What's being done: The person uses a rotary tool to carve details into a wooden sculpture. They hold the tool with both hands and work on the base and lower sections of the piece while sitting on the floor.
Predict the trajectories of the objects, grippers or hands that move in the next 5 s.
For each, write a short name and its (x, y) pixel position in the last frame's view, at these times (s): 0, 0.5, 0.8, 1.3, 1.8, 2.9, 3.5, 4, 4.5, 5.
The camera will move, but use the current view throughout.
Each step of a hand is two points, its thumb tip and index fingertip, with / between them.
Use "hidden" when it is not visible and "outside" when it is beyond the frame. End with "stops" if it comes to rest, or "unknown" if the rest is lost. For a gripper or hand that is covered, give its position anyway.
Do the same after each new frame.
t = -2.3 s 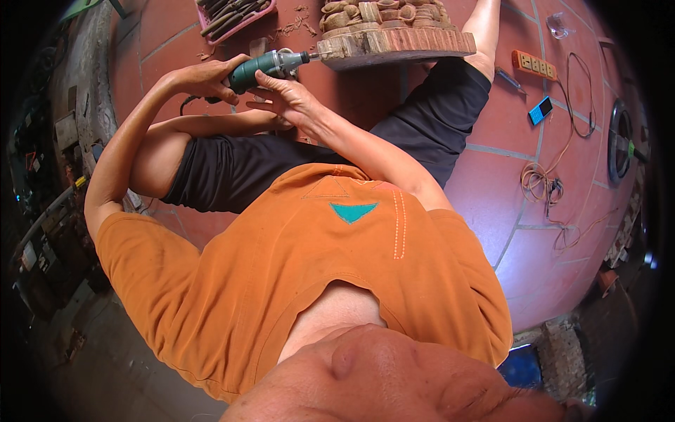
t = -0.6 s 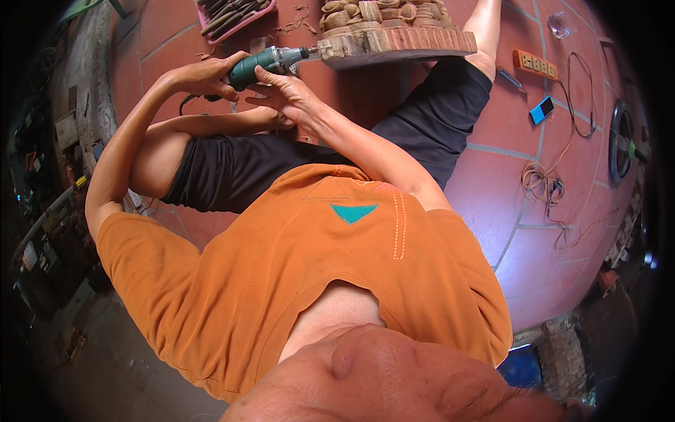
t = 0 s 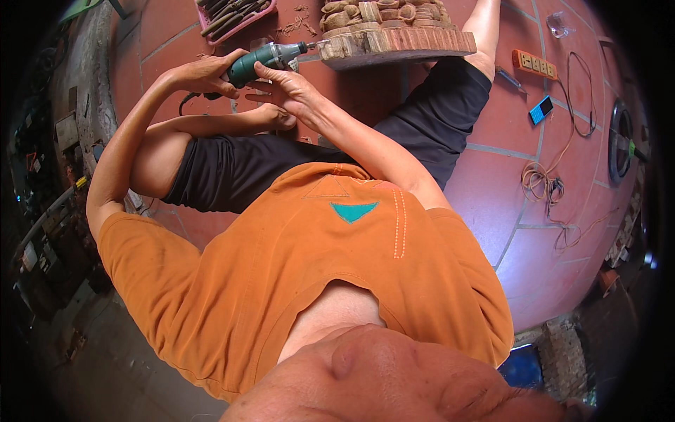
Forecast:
right hand: (256, 67)/(252, 63) (256, 65)/(252, 64) (257, 70)/(252, 66) (254, 65)/(250, 65) (256, 67)/(250, 66) (269, 54)/(260, 54) (274, 51)/(264, 48) (262, 64)/(254, 62) (259, 67)/(250, 66) (260, 61)/(250, 59)

